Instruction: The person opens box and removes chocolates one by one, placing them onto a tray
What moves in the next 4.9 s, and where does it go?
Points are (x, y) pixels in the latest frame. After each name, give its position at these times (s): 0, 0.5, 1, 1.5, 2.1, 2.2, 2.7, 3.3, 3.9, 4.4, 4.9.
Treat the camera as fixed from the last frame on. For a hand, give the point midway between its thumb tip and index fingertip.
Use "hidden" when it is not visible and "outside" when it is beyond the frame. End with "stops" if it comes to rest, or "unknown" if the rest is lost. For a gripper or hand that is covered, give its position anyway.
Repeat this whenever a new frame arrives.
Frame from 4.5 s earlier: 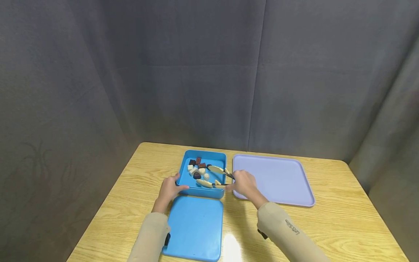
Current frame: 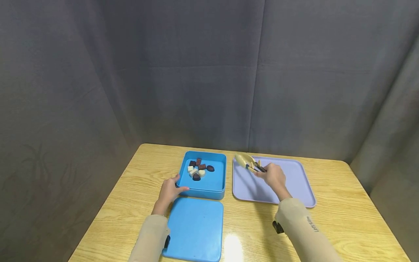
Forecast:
cream-tipped metal tongs: (252, 166) (252, 168) (252, 170) (252, 171) (252, 172) (252, 172) (255, 174) (257, 176) (259, 178) (258, 177) (255, 176)
right hand: (256, 172) (256, 175) (256, 176) (256, 178) (257, 179) (257, 180) (259, 182) (261, 182) (263, 181) (264, 182) (260, 187)

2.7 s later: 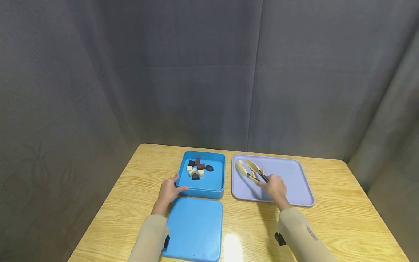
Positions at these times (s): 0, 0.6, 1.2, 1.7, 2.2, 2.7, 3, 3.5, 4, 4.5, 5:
cream-tipped metal tongs: (254, 173) (256, 175) (258, 177) (257, 177) (254, 175) (246, 174) (239, 175) (229, 178) (222, 179) (218, 181) (215, 179)
right hand: (258, 181) (260, 181) (262, 180) (263, 181) (258, 186) (253, 181) (246, 182) (236, 184) (231, 184) (227, 185) (225, 182)

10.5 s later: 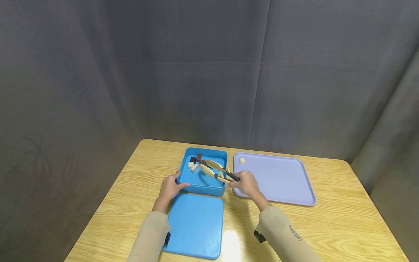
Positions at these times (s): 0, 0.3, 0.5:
rounded dark chocolate: (204, 163) (207, 161) (211, 160)

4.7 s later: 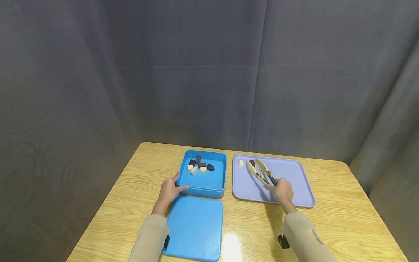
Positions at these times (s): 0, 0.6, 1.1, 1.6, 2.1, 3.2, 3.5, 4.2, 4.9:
cream-tipped metal tongs: (263, 174) (266, 173) (264, 171) (261, 170) (257, 170) (247, 172) (244, 172) (237, 172) (232, 169)
right hand: (266, 180) (268, 178) (268, 176) (266, 176) (263, 176) (254, 177) (251, 177) (243, 177) (239, 177)

